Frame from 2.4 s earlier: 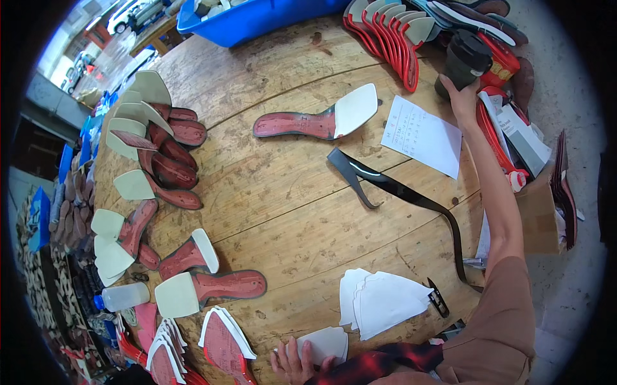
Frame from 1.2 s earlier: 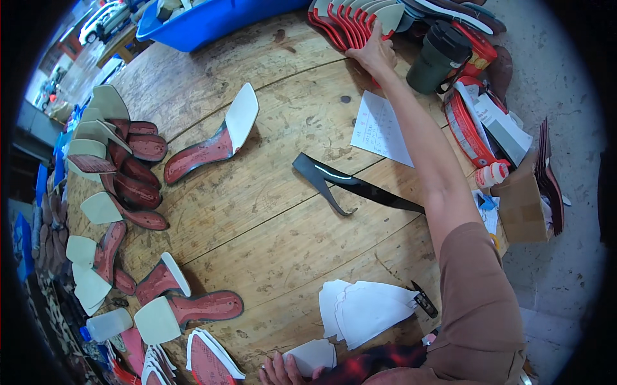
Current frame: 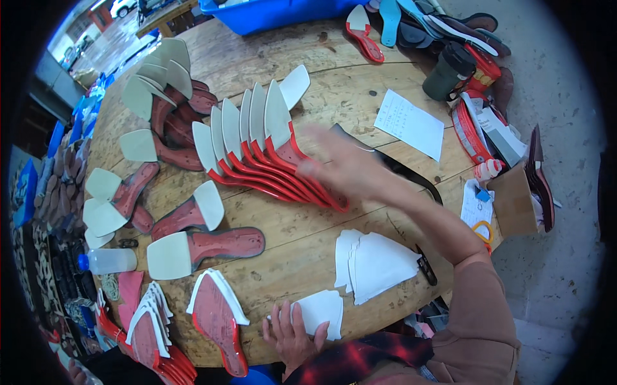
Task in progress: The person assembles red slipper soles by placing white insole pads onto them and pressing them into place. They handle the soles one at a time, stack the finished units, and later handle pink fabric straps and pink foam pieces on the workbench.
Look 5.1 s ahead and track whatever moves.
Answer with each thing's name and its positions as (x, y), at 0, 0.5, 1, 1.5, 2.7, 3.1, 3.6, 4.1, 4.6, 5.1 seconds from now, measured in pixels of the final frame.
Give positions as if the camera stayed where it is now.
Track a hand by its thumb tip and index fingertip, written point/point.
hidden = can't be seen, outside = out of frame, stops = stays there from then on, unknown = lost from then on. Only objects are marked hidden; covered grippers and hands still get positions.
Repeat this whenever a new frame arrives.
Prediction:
nested stack of red soles: (262, 154) (310, 200) stops
red pointed sole: (364, 37) (369, 35) (443, 114) (326, 284) (343, 383) (341, 375) outside (352, 382) (345, 375) (336, 365)
red pointed sole: hidden hidden (403, 100) (276, 226) stops
white triangular insole pad: (384, 265) (384, 265) (384, 265) (384, 265) (412, 291) (354, 346) (346, 350) (345, 349) (341, 343) (331, 334)
left hand: (325, 323)/(294, 307) (331, 330)/(293, 313) (328, 322)/(295, 303) (298, 370)/(270, 346) (351, 368)/(342, 347) (350, 361)/(346, 351) (349, 382)/(347, 370) (346, 378)/(345, 365) (337, 369)/(323, 349) (330, 361)/(319, 341)
right hand: (302, 170)/(306, 126) (370, 55)/(379, 46) (440, 155)/(432, 132) (329, 280)/(333, 250) (411, 319)/(410, 311) (380, 337)/(360, 328) (374, 347)/(353, 343) (370, 349)/(350, 344) (368, 345)/(352, 343) (358, 345)/(345, 350)

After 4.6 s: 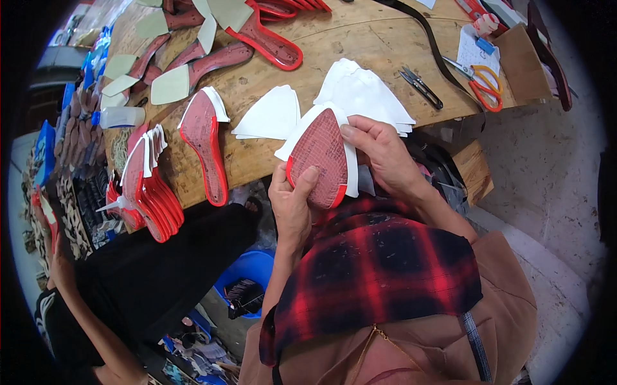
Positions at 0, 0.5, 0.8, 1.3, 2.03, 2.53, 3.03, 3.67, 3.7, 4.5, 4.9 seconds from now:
red pointed sole: (318, 166) (311, 158) (308, 155) (185, 144) (189, 156) stops
red pointed sole: (260, 37) (260, 37) (260, 37) (260, 37) (246, 27) (277, 145) (298, 152) (322, 143) (319, 146) (321, 161) (323, 158)
white triangular insole pad: (316, 130) (307, 120) (298, 118) (171, 109) (188, 120) stops
white triangular insole pad: hidden hidden hidden (359, 99) (359, 99) (359, 99) (358, 98) (344, 122) (341, 125) (322, 124) (324, 122)
left hand: (314, 170)/(303, 151) (306, 158)/(297, 138) (309, 160)/(284, 141) (218, 162)/(190, 166) (226, 145)/(191, 136) (251, 148)/(286, 125) (310, 170)/(315, 139) (336, 141)/(333, 126) (333, 142)/(331, 126) (327, 178)/(327, 167) (330, 177)/(331, 168)
right hand: (346, 128)/(329, 131) (338, 138)/(326, 151) (336, 144)/(343, 154) (392, 94)/(380, 102) (276, 56)/(277, 27) (333, 152)/(322, 143) (369, 127)/(367, 115) (378, 111)/(380, 96) (382, 99)/(383, 87) (346, 113)/(325, 116) (347, 113)/(328, 115)

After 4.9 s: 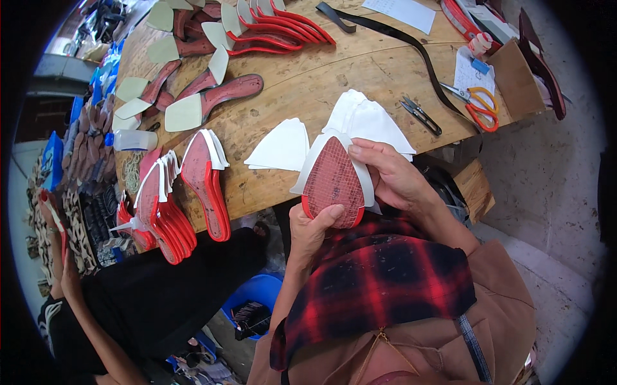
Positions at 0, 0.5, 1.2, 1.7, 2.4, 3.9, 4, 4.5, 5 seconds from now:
red pointed sole: (333, 190) (335, 179) (187, 178) (201, 188) stops
red pointed sole: hidden hidden hidden (298, 22) (261, 176) (336, 161) (327, 166) (335, 194) (332, 198)
white triangular insole pad: (333, 156) (335, 150) (181, 149) (199, 151) stops
white triangular insole pad: hidden hidden (365, 131) (365, 131) (365, 131) (352, 136) (349, 148) (322, 155) (333, 164)
left hand: (338, 206)/(339, 197) (342, 189)/(328, 169) (215, 194)/(181, 195) (277, 176)/(244, 162) (245, 187)/(267, 142) (353, 166)/(351, 154) (342, 171)/(341, 158) (336, 213)/(338, 201) (334, 213)/(336, 201)
right hand: (353, 147)/(336, 149) (352, 152)/(337, 149) (388, 129)/(381, 124) (310, 25)/(305, 20) (336, 170)/(323, 152) (377, 163)/(372, 147) (378, 150)/(379, 127) (352, 148)/(330, 146) (355, 149)/(332, 157)

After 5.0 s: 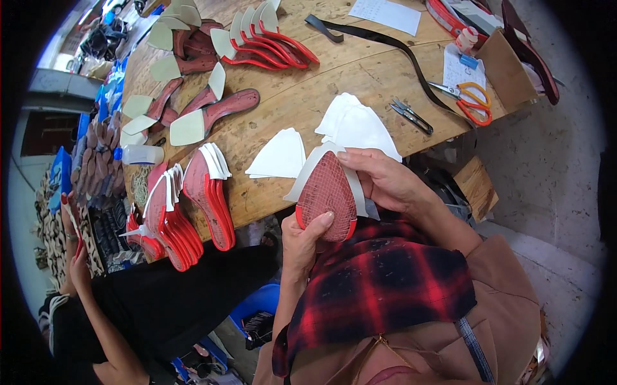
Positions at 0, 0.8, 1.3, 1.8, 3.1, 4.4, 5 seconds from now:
red pointed sole: (326, 200) (331, 196) (184, 192) (206, 200) stops
red pointed sole: hidden hidden hidden hidden (105, 222) (238, 128) (244, 195)
red pointed sole: hidden hidden hidden hidden (282, 37) (301, 38) (301, 38)
white triangular insole pad: (326, 168) (326, 165) (181, 163) (202, 163) stops
white triangular insole pad: hidden (352, 133) (352, 133) (356, 133) (294, 149) (297, 155) (297, 155)
left hand: (329, 215)/(331, 204) (335, 201)/(325, 180) (215, 211)/(189, 214) (314, 190)/(299, 172) (314, 167)/(268, 155) (279, 159)/(266, 145) (277, 214)/(268, 201)
right hand: (343, 152)/(323, 162) (341, 157)/(344, 169) (371, 151)/(371, 133) (372, 160)/(375, 157) (298, 48)/(301, 45) (270, 90)/(273, 92) (317, 114)/(308, 104)

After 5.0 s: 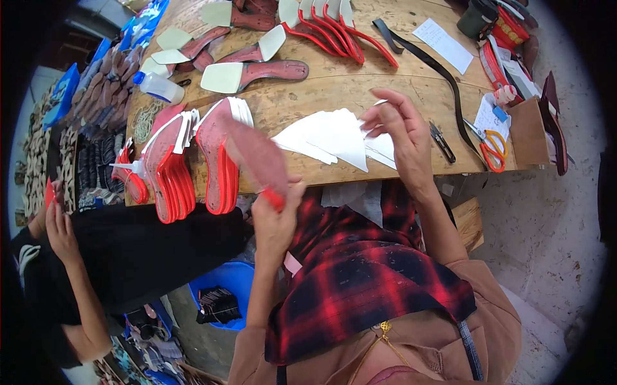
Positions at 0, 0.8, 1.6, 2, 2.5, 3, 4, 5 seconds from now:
red pointed sole: (258, 162) (279, 193) (266, 192) (266, 198) (297, 167) (291, 177) (321, 184) (328, 186)
white triangular insole pad: (343, 138) (375, 120) (390, 132) stops
white triangular insole pad: (310, 135) (310, 135) (310, 135) (309, 137) (328, 137) (303, 158) (318, 157) (328, 158)
left hand: (300, 188)/(292, 173) (282, 206)/(290, 194) (286, 198)/(294, 188) (271, 210)/(280, 195) (297, 168)/(306, 153) (301, 178)/(313, 163) (322, 214)/(329, 200) (329, 208)/(330, 193)
right hand: (384, 107)/(374, 95) (388, 144)/(384, 128) (319, 150)/(318, 138) (317, 155)/(322, 152) (319, 133)/(320, 132) (345, 155)/(350, 134) (347, 148)/(328, 150) (351, 152)/(334, 149)

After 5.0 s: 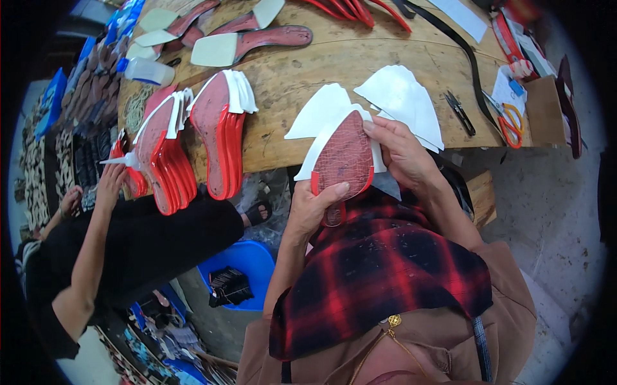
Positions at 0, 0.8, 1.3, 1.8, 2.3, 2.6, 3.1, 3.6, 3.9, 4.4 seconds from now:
red pointed sole: (342, 164) (129, 141) (151, 144) stops
red pointed sole: (388, 12) (388, 12) outside (331, 105) (337, 163) (340, 158) (341, 147) (343, 159) (368, 163) (360, 160)
white triangular insole pad: (407, 104) (407, 104) (407, 104) (407, 104) (398, 92) (395, 90) (396, 78) (367, 136) (356, 125) (361, 126)
white triangular insole pad: (339, 132) (125, 109) (165, 118) stops
left hand: (344, 187)/(342, 170) (158, 168)/(127, 172) (167, 172)/(147, 162) (287, 197)/(294, 129) (356, 189)/(358, 147) (356, 166)/(359, 156) (361, 166)/(352, 151) (348, 158)/(349, 148) (362, 182)/(363, 171) (356, 176)/(357, 165)
right hand: (367, 125)/(346, 122) (428, 100)/(409, 114) (393, 11)/(391, 5) (380, 146)/(355, 146) (396, 117)/(400, 114) (395, 112)/(402, 109) (407, 98)/(411, 95) (389, 123)/(374, 115) (392, 120)/(368, 118) (391, 123)/(369, 124)

